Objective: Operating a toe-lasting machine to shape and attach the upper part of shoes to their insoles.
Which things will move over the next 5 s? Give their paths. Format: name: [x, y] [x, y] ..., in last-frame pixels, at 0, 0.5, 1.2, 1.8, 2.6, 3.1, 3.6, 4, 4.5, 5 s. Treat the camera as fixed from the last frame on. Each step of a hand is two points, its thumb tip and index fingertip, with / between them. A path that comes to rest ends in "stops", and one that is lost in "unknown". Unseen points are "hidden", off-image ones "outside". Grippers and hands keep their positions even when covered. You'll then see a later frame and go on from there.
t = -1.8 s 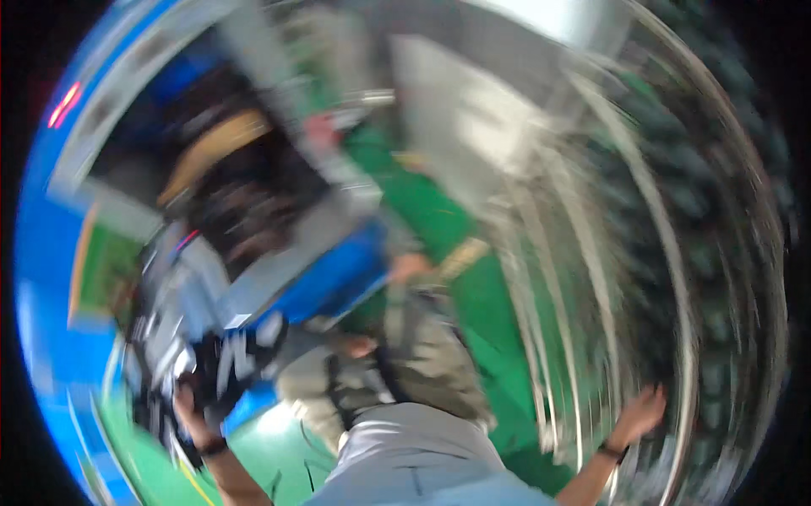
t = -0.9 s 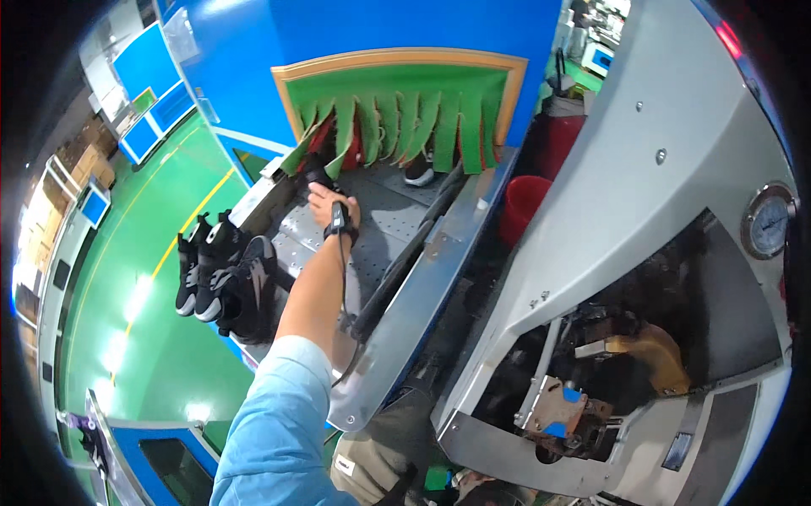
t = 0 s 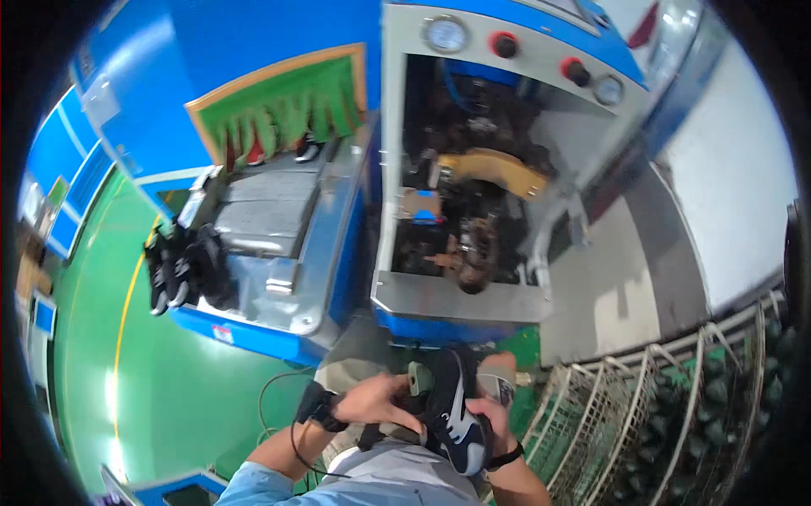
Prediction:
black sneaker with grey trim: [213, 268] [213, 268] [213, 268] [213, 268] [213, 268] [213, 268] [213, 268] [193, 283] hidden hidden
black sneaker with grey trim: [456, 411] [526, 289] [518, 220] [521, 229] [436, 410] [436, 422] [291, 277] [214, 286] outside hidden
green shoe last: [419, 378] [476, 284] [483, 233] [487, 192] [554, 300] outside hidden hidden hidden hidden
left hand: [417, 429]/[420, 391] [442, 432]/[430, 436] [450, 317]/[457, 325] [452, 338]/[456, 343] [405, 385]/[406, 378] [433, 401]/[428, 384] [258, 306]/[254, 296] [217, 307]/[205, 303] unknown
right hand: [471, 402]/[457, 372] [545, 311]/[558, 236] [509, 213]/[514, 166] [512, 246]/[546, 194] [555, 344]/[572, 291] outside [593, 432]/[578, 437] [480, 341]/[474, 349] [410, 358]/[406, 355] [429, 371]/[425, 370]

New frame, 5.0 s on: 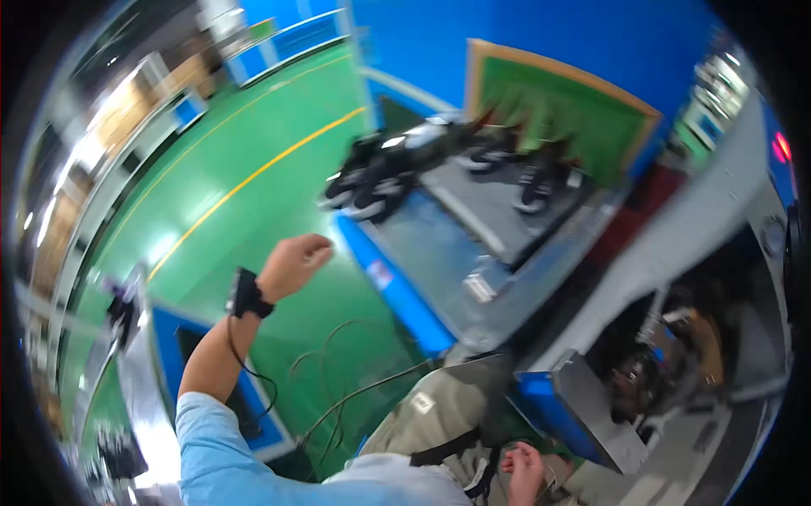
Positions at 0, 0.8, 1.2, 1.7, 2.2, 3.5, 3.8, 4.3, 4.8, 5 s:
black sneaker with grey trim: [537, 183] [537, 360] [556, 464] [662, 465] [691, 404] [497, 479] [482, 474] [484, 486] [475, 467] [480, 313]
green shoe last: hidden hidden hidden [669, 427] hidden [686, 414] outside outside hidden hidden
left hand: [329, 252]/[328, 247] [520, 385]/[533, 339] [530, 462]/[524, 451] [548, 455]/[535, 455] [518, 466]/[511, 462] [488, 476]/[496, 466] [481, 463]/[492, 453] [502, 483]/[509, 466] [492, 458]/[495, 436] [461, 279]/[466, 269]
right hand: [522, 449]/[518, 443] [516, 448]/[581, 403] [530, 488]/[599, 473] [669, 480]/[709, 441] [699, 378]/[727, 350] [681, 427]/[694, 395] outside outside outside outside

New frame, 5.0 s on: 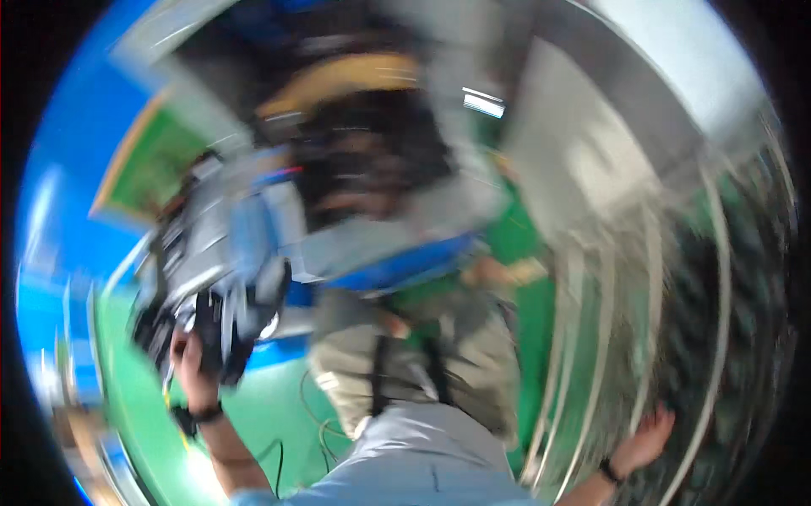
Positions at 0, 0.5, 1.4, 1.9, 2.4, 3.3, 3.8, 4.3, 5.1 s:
black sneaker with grey trim: [238, 323] [168, 329] [168, 329] [168, 329] [168, 329] [168, 329] [168, 329] hidden hidden
black sneaker with grey trim: [155, 243] [155, 243] [298, 344] [262, 275] [277, 145] [279, 203] [300, 386] [430, 360] [241, 295]
green shoe last: hidden hidden [310, 313] [369, 230] [357, 191] [338, 129] [370, 146] [645, 412] hidden
left hand: [192, 339]/[189, 330] [151, 279]/[149, 295] [334, 364]/[324, 305] [403, 406]/[401, 403] [364, 247]/[371, 250] [371, 279]/[414, 259] [395, 360]/[403, 335] [419, 367]/[416, 338] [222, 347]/[211, 336]
right hand: [668, 421]/[667, 407] [468, 298]/[466, 299] [359, 358]/[352, 279] [445, 261]/[449, 140] [362, 129]/[345, 72] [427, 230]/[442, 156] [374, 135]/[371, 142] [646, 440]/[652, 413] [652, 440]/[663, 434]

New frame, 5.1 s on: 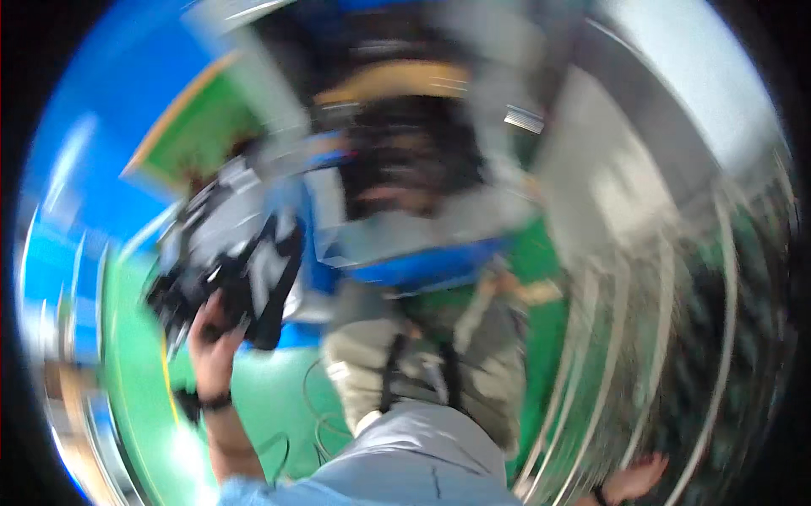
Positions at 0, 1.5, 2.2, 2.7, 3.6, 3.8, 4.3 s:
black sneaker with grey trim: [243, 161] [243, 161] [244, 182] [410, 235] [463, 290] [489, 283] [467, 132]
left hand: [238, 328]/[228, 315] [181, 434]/[180, 434] [225, 191]/[224, 190] [429, 313]/[393, 279] [456, 307]/[457, 305] [395, 317]/[404, 331] [429, 347]/[430, 352]
right hand: [651, 456]/[662, 451] [443, 305]/[442, 308] [472, 303]/[472, 301] [450, 273]/[426, 234] [486, 300]/[471, 253] [507, 284]/[489, 229] [413, 115]/[425, 56]

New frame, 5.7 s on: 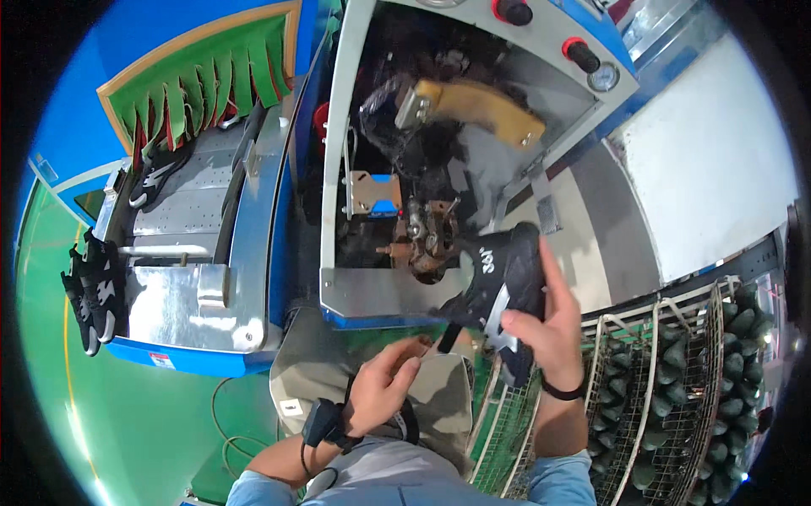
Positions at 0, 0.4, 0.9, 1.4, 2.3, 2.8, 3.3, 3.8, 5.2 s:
black sneaker with grey trim: [503, 297] [505, 216] [493, 200] [498, 217] [387, 406] [375, 385] [289, 361] [129, 289] [132, 288]
black sneaker with grey trim: [157, 177] [157, 177] [157, 177] [157, 177] [157, 177] [157, 177] [157, 177] [157, 177] [400, 399]
green shoe last: [464, 272] [461, 246] [456, 210] [450, 172] [565, 339] outside hidden hidden hidden
left hand: [415, 363]/[416, 351] [366, 377]/[363, 377] [370, 368]/[370, 368] [421, 373]/[420, 365] [381, 396]/[376, 388] [407, 362]/[392, 358] [252, 344]/[256, 333] [126, 309]/[115, 320] [412, 450]/[394, 386]
right hand: [510, 313]/[534, 240] [497, 205]/[501, 138] [469, 174]/[485, 124] [485, 264]/[540, 199] [571, 381]/[567, 335] outside outside [473, 367]/[469, 360] [424, 437]/[422, 371]

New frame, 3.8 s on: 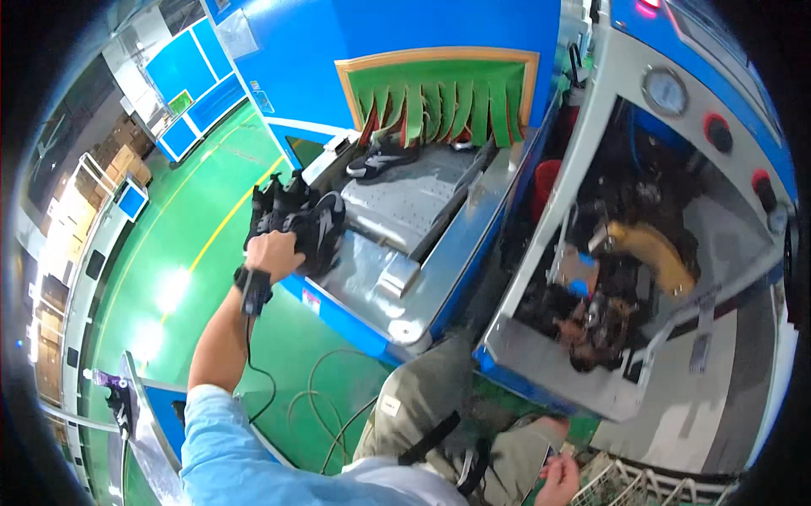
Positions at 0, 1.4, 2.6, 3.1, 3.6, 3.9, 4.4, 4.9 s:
black sneaker with grey trim: [380, 159] [486, 453] [675, 320] [578, 428] [632, 413] [666, 340] [646, 320] [649, 345]
green shoe last: hidden [477, 437] hidden [573, 383] [620, 370] [645, 293] [646, 281] [647, 269]
left hand: [309, 247]/[292, 247] [464, 494]/[493, 439] [534, 423]/[530, 424] [545, 412]/[546, 392] [552, 432]/[567, 419] [606, 393]/[621, 381] [539, 407]/[546, 413] [524, 425]/[527, 430]
right hand: [559, 465]/[560, 457] [481, 491]/[522, 441] [663, 311]/[689, 262] [597, 434]/[610, 387] [644, 418]/[684, 372] [671, 337]/[705, 286] [655, 303]/[683, 254] [633, 360]/[694, 326]

